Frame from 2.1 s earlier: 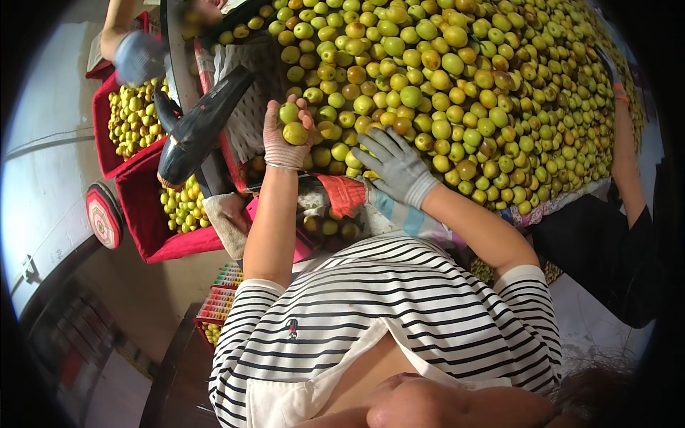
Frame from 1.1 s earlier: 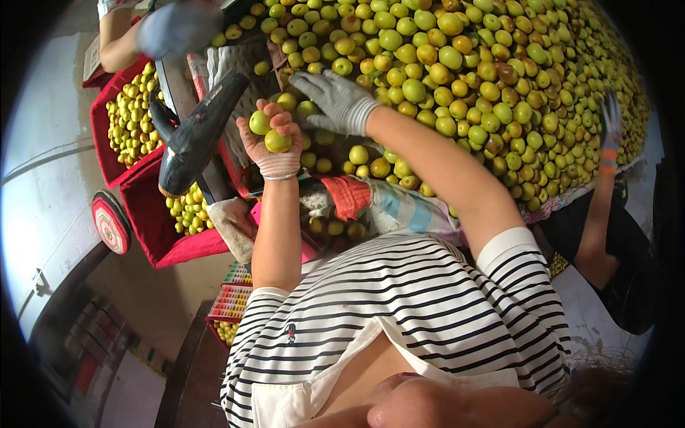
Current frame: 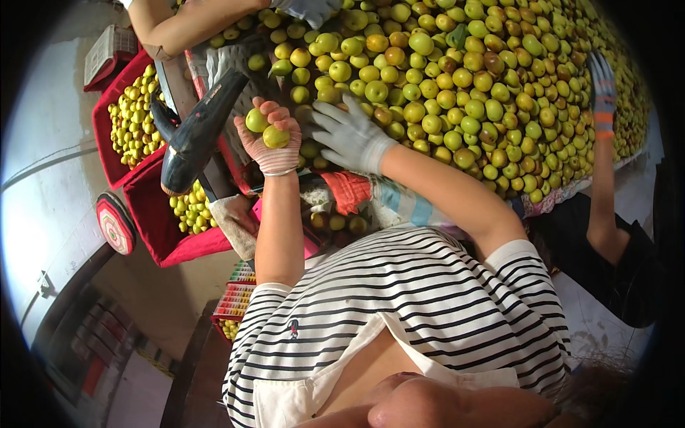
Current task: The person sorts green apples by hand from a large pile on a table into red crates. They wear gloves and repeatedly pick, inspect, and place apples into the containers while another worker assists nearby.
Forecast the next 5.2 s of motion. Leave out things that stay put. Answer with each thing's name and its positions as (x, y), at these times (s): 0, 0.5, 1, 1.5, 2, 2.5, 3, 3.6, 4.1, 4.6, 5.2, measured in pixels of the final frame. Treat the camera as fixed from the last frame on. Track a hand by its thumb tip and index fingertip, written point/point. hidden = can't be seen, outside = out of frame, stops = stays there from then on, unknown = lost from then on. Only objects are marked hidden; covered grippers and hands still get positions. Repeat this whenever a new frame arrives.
handful of green apples: (267, 128) (269, 127) (265, 134) (270, 129) (268, 128) (281, 123) (283, 121) (289, 123) (273, 127) (275, 125) (271, 131)
green apple: hidden hidden hidden hidden hidden (383, 49) (383, 72) (304, 100) (285, 108) (287, 107) (282, 112)
left hand: (236, 121)/(255, 104) (240, 118)/(259, 101) (233, 122)/(253, 105) (242, 117)/(263, 101) (237, 117)/(259, 102) (257, 108)/(280, 97) (256, 107)/(280, 96) (259, 100)/(291, 85) (236, 114)/(267, 103) (241, 116)/(264, 105) (238, 119)/(262, 89)
right hand: (328, 154)/(310, 132) (367, 166)/(354, 140) (303, 133)/(292, 103) (326, 58)/(320, 45) (318, 126)/(300, 98) (383, 54)/(377, 32) (367, 77)/(373, 62) (335, 96)/(333, 71) (355, 117)/(349, 83) (357, 67)/(355, 68) (225, 127)/(194, 90)

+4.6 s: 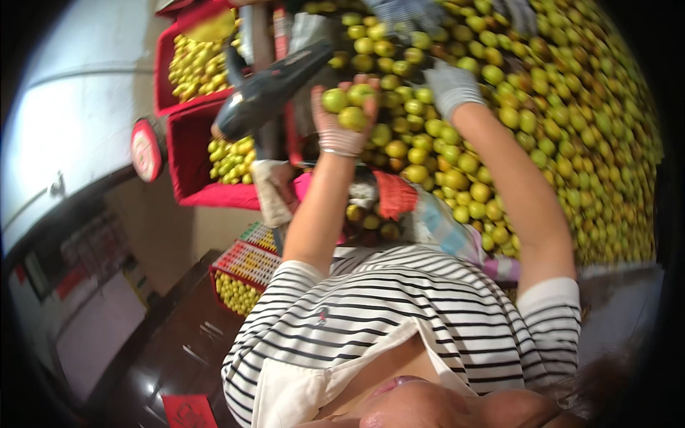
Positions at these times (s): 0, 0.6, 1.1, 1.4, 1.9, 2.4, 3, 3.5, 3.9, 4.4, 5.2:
handful of green apples: (345, 109) (340, 113) (335, 117) (335, 121) (354, 119) (345, 118) (347, 119) (336, 115) (340, 113) (338, 115) (346, 112)
green apple: (362, 95) (356, 99) (351, 102) (350, 108) (374, 111) (363, 109) (365, 110) (352, 102) (359, 100) (354, 100) (365, 100)
left hand: (314, 89)/(340, 85) (311, 91)/(343, 70) (300, 98)/(329, 93) (299, 101)/(327, 102) (324, 93)/(357, 98) (314, 94)/(347, 96) (316, 94)/(345, 99) (304, 91)/(336, 87) (311, 89)/(341, 88) (308, 93)/(335, 91) (317, 84)/(349, 90)
right hand: (438, 81)/(435, 81) (302, 94)/(284, 47) (393, 178)/(390, 139) (376, 123)/(365, 81) (415, 44)/(428, 8) (359, 84)/(355, 51) (427, 38)/(429, 8) (381, 137)/(375, 111) (426, 187)/(421, 162) (358, 126)/(355, 92) (466, 107)/(483, 104)

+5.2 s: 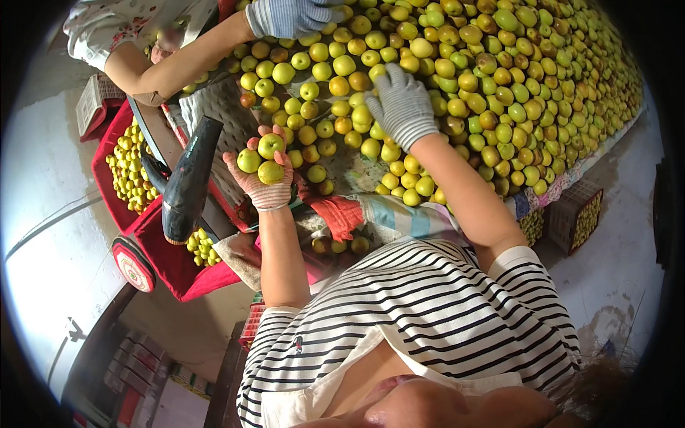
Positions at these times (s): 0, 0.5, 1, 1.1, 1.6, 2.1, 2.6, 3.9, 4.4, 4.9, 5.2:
handful of green apples: (260, 166) (259, 167) (267, 160) (266, 161) (261, 164) (255, 169) (256, 168) (215, 253) hidden hidden hidden
yellow-brown apple: hidden (313, 113) (272, 113) (156, 162) hidden hidden hidden hidden hidden hidden hidden
left hand: (224, 155)/(251, 146) (224, 159)/(249, 146) (230, 150)/(255, 143) (231, 153)/(254, 128) (225, 157)/(249, 146) (217, 163)/(241, 150) (221, 163)/(242, 150) (199, 262)/(198, 243) (213, 253)/(202, 240) (301, 175)/(273, 155) (300, 173)/(270, 154)
right hand: (368, 94)/(383, 80) (310, 146)/(307, 139) (258, 97)/(251, 97) (184, 178)/(180, 149) (372, 140)/(366, 97) (295, 165)/(285, 122) (347, 59)/(344, 26) (357, 187)/(330, 155) (270, 190)/(250, 168) (374, 20)/outside (327, 52)/(337, 18)

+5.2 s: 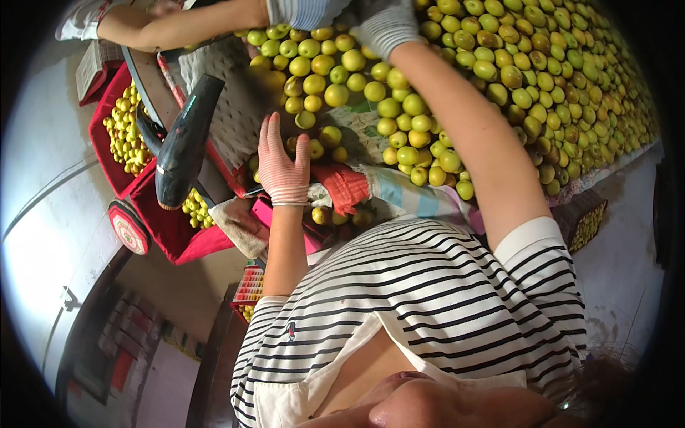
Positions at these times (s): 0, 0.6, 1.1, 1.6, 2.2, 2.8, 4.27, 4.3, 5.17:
green apple: hidden hidden hidden hidden hidden hidden (325, 70) (330, 71) (323, 107)
left hand: (305, 137)/(274, 115) (288, 132)/(255, 115) (296, 130)/(263, 114) (299, 129)/(266, 112) (361, 63)/(367, 45) (316, 120)/(307, 97) (296, 115)/(286, 95) (301, 116)/(288, 94) (325, 113)/(315, 91)
right hand: (347, 12)/outside (290, 135)/(267, 110) (479, 189)/(487, 142) (441, 164)/(432, 120) (403, 50)/(413, 9) (311, 14)/outside (334, 58)/(316, 60) (339, 67)/(317, 66) (407, 30)/(421, 1)

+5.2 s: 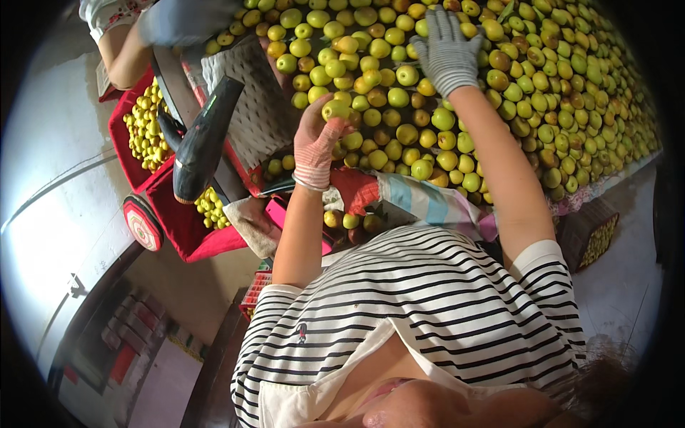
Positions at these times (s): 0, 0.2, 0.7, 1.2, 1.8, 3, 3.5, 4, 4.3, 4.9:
green apple: (336, 112) (321, 116) hidden hidden hidden hidden hidden hidden hidden hidden
left hand: (338, 117)/(329, 97) (327, 130)/(308, 105) (311, 141)/(291, 119) (309, 138)/(285, 116) (352, 126)/(330, 97) (345, 122)/(326, 106) (345, 128)/(328, 112) (347, 130)/(331, 113) (348, 128)/(334, 114) (351, 126)/(335, 110)
right hand: (416, 40)/(429, 11) (358, 68)/(368, 30) (325, 57)/(318, 23) (295, 121)/(291, 101) (523, 178)/(545, 139) (578, 91)/(579, 75) (592, 77)/(599, 69) (562, 72)/(571, 64) (539, 84)/(541, 60) (527, 98)/(518, 95)

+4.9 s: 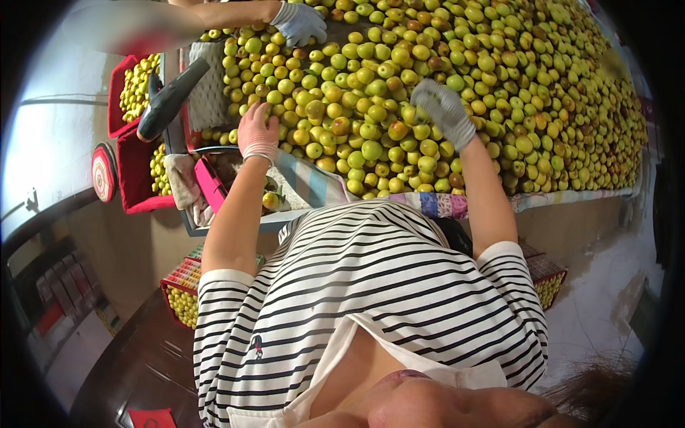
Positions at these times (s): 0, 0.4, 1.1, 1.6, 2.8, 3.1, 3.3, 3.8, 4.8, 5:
green apple: (424, 111) (385, 172) (201, 197) hidden hidden hidden hidden hidden hidden hidden
left hand: (274, 118)/(266, 104) (279, 115)/(272, 101) (189, 257)/(182, 251) (219, 273)/(214, 267) (125, 244)/(123, 238) (116, 238)/(116, 231) (117, 224)/(118, 216) (133, 206)/(134, 196) (251, 119)/(256, 98) (254, 105)/(257, 87)
right hand: (412, 99)/(412, 102) (376, 156)/(373, 166) (187, 191)/(194, 197) (160, 179)/(165, 181) (135, 208)/(140, 201) (125, 199)/(130, 195) (129, 200)/(134, 198) (199, 257)/(210, 255) (285, 311)/(289, 311) (304, 310)/(305, 309)

